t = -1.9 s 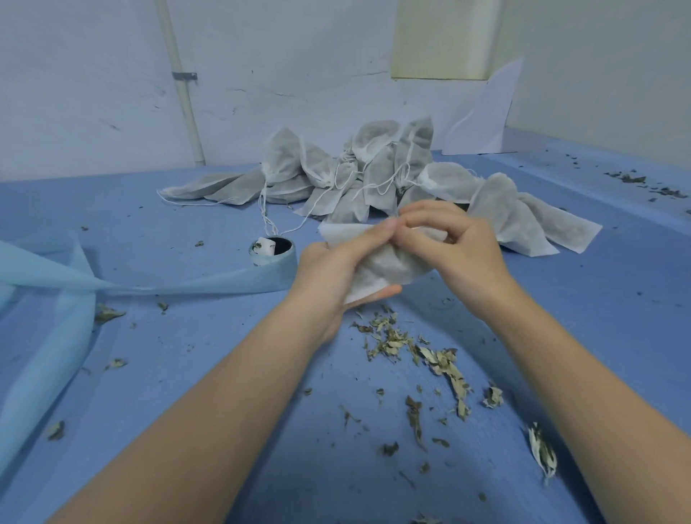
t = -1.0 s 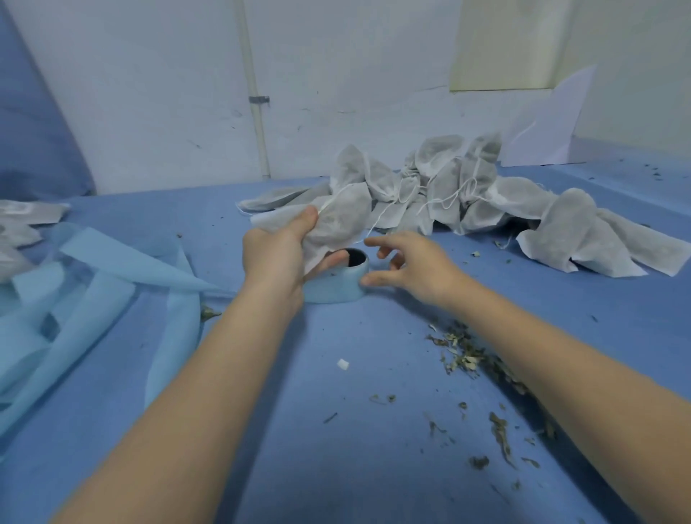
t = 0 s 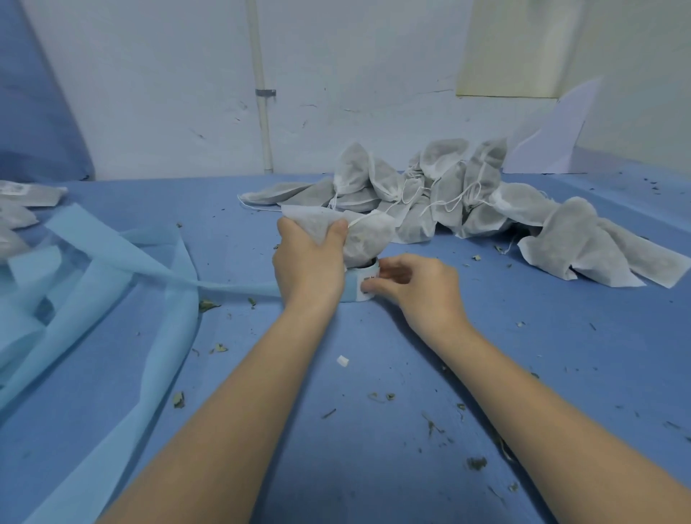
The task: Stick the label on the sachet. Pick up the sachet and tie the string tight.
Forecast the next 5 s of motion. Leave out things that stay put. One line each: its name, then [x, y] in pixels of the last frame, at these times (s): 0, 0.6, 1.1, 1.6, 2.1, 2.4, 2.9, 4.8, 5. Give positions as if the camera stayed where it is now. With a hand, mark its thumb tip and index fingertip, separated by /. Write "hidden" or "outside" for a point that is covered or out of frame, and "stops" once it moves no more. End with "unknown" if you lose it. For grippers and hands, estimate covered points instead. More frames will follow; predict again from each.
white herb sachet: [348, 232] [348, 233] [358, 222] [385, 240] [393, 240] [394, 243] [363, 250] hidden hidden
white herb sachet: [561, 238] [561, 238] [561, 238] [561, 238] [561, 238] [561, 238] [561, 238] [577, 221] [507, 252]
white barcode label: [367, 283] [362, 292] [387, 252] [402, 249] [415, 247] [414, 253] [370, 243] hidden hidden
left hand: [336, 213]/[309, 227] [336, 214]/[309, 228] [367, 207]/[336, 205] [389, 231]/[380, 222] [419, 273]/[389, 227] [420, 276]/[395, 233] [355, 223]/[346, 232] [513, 240]/[503, 244] [475, 233]/[481, 234]
right hand: [361, 286]/[371, 266] [354, 297]/[374, 294] [378, 257]/[398, 250] [396, 246]/[417, 238] [411, 222]/[416, 213] [407, 224]/[411, 224] [378, 239]/[405, 232] [546, 236]/[542, 226] [533, 230]/[522, 217]

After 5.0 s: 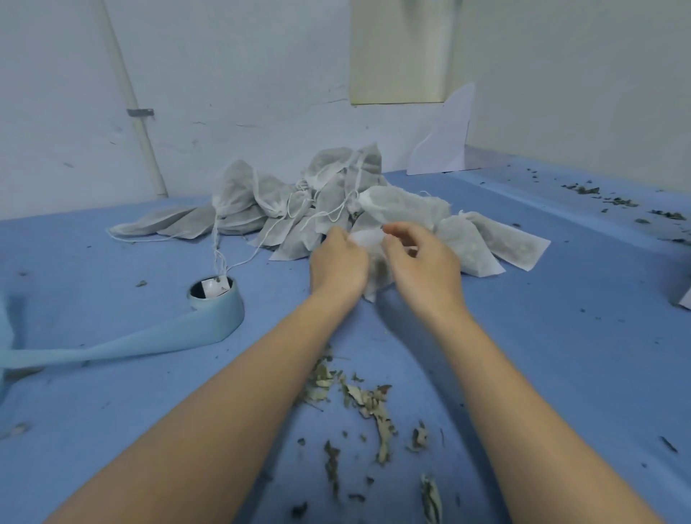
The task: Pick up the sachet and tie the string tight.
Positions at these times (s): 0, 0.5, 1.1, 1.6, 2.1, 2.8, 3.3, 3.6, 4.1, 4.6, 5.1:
white herb sachet: [374, 259] [321, 300] [263, 325] [223, 348] [199, 351] [258, 366] [265, 363] [201, 366] [193, 371] [195, 373] [189, 374]
left hand: [342, 244]/[352, 244] [257, 270]/[269, 269] [366, 291]/[341, 237] [344, 287]/[335, 269] [318, 269]/[316, 294] [302, 271]/[307, 276] [295, 270]/[302, 282] [287, 273]/[301, 283] [307, 275]/[315, 284] [296, 276]/[303, 284] [284, 275]/[298, 289]
right hand: [389, 236]/[380, 224] [371, 235]/[368, 279] [359, 234]/[346, 278] [324, 246]/[316, 272] [329, 245]/[341, 296] [321, 279]/[294, 257] [316, 288]/[281, 259] [309, 283]/[310, 272] [297, 282]/[302, 304] [305, 286]/[301, 285] [301, 292]/[292, 292]

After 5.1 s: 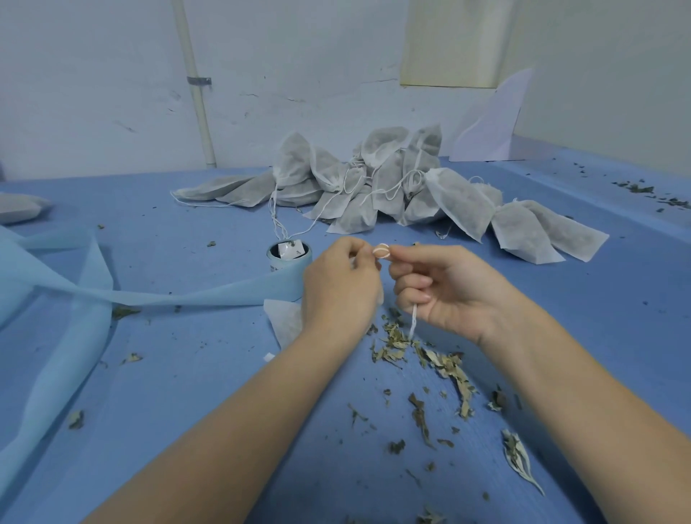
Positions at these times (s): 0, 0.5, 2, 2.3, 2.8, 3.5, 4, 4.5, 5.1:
white herb sachet: [292, 320] [288, 319] [420, 263] [397, 264] [391, 253] [392, 244] [380, 266] [347, 246] [255, 210]
left hand: [364, 242]/[378, 256] [387, 235]/[387, 236] [432, 249]/[425, 252] [388, 250]/[388, 259] [384, 246]/[379, 236] [366, 257]/[388, 235] [387, 231]/[387, 234] [353, 233]/[340, 225] [251, 192]/[233, 195]
right hand: [389, 256]/[377, 256] [392, 247]/[391, 250] [477, 218]/[490, 245] [436, 213]/[433, 215] [435, 215]/[421, 223] [431, 206]/[425, 212] [397, 242]/[393, 243] [373, 223]/[370, 212] [287, 283]/[298, 235]

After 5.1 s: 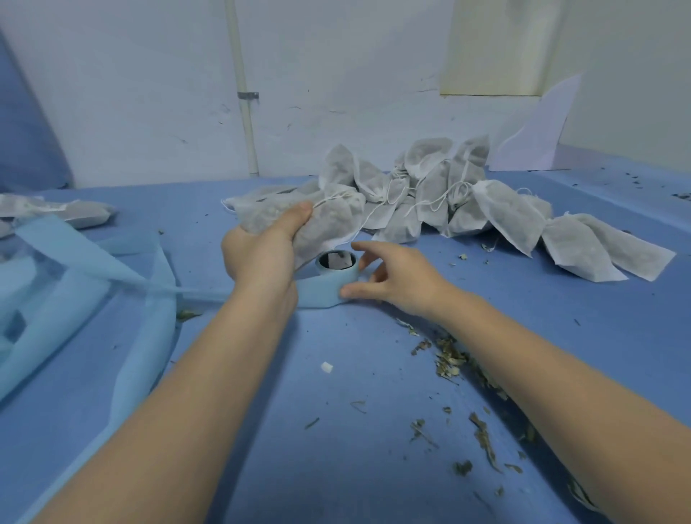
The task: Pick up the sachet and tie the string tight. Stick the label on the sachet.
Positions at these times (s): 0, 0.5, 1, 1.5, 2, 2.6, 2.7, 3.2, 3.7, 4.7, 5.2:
white herb sachet: [313, 221] [327, 237] [329, 238] [327, 238] [325, 241] [351, 233] [359, 234] [381, 247] [392, 249] [68, 82] hidden
label roll with blue backing strip: [333, 278] [345, 287] [348, 290] [346, 289] [344, 289] [349, 285] stops
white barcode label: hidden [361, 282] [359, 291] [355, 291] [347, 306] [383, 250] [382, 254] [398, 257] [415, 255] [100, 78] hidden
left hand: [310, 205]/[293, 207] [321, 217]/[290, 230] [321, 218]/[289, 230] [317, 219]/[285, 237] [314, 219]/[284, 243] [371, 224]/[339, 213] [378, 231]/[351, 215] [402, 250]/[374, 220] [416, 274]/[390, 233] [288, 205]/[317, 232] [415, 239]/[428, 252]
right hand: [337, 293]/[347, 245] [324, 303]/[349, 260] [356, 292]/[363, 272] [353, 286]/[368, 288] [333, 320]/[353, 317] [377, 256]/[393, 252] [383, 255]/[399, 249] [388, 257]/[418, 209] [405, 218]/[419, 221] [226, 118]/[252, 129] [378, 189]/[371, 195]

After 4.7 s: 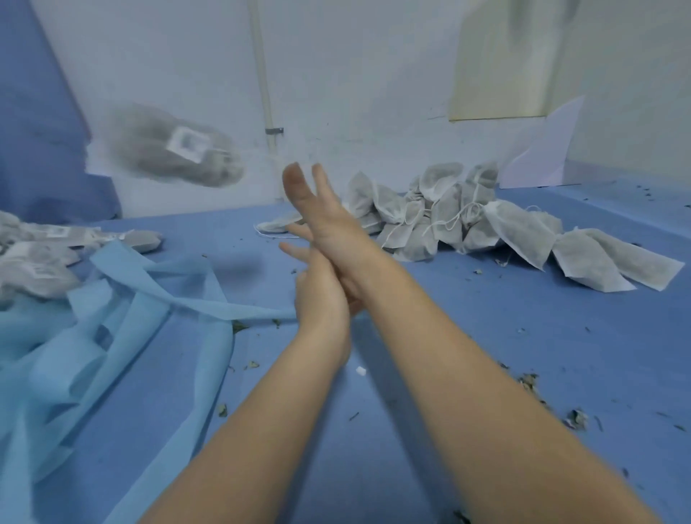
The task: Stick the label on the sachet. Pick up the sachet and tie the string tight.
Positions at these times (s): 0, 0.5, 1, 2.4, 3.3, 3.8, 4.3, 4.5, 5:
white herb sachet: [520, 231] [520, 231] [531, 226] [443, 328] [391, 330] [433, 354] [431, 354] stops
left hand: [326, 232]/[350, 254] [434, 258]/[446, 269] [503, 242]/[504, 238] [451, 254]/[453, 270] [496, 272]/[487, 275] [463, 265]/[475, 265] [467, 264]/[465, 276] [466, 262]/[463, 280] [443, 273]/[454, 284]
right hand: [282, 168]/[295, 171] [401, 216]/[395, 221] [545, 244]/[550, 245] [467, 244]/[504, 288] [487, 252]/[503, 289] [484, 264]/[494, 272] [478, 273]/[452, 257] [468, 275]/[442, 265] [455, 276]/[458, 268]

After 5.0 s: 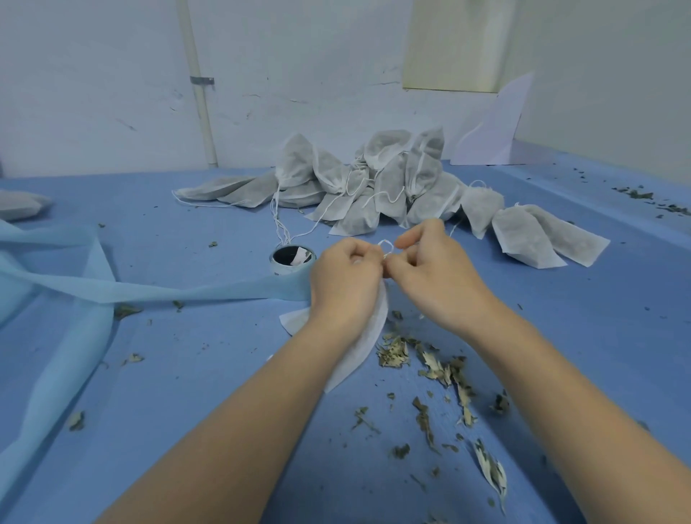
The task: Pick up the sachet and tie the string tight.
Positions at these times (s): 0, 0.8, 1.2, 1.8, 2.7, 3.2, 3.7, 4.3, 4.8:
white herb sachet: [356, 336] [313, 325] [310, 325] [305, 324] [387, 334] [399, 310] [402, 266] [392, 264] [342, 248]
left hand: [375, 246]/[386, 258] [395, 250]/[404, 260] [385, 243]/[393, 254] [386, 248]/[393, 240] [375, 217]/[388, 231] [384, 202]/[385, 208] [401, 236]/[408, 243] [392, 206]/[404, 235] [340, 232]/[344, 236]
right hand: [388, 249]/[391, 241] [405, 242]/[408, 259] [397, 255]/[395, 259] [398, 252]/[395, 255] [389, 231]/[393, 242] [412, 214]/[415, 223] [443, 211]/[449, 223] [397, 240]/[393, 237] [387, 212]/[371, 203]

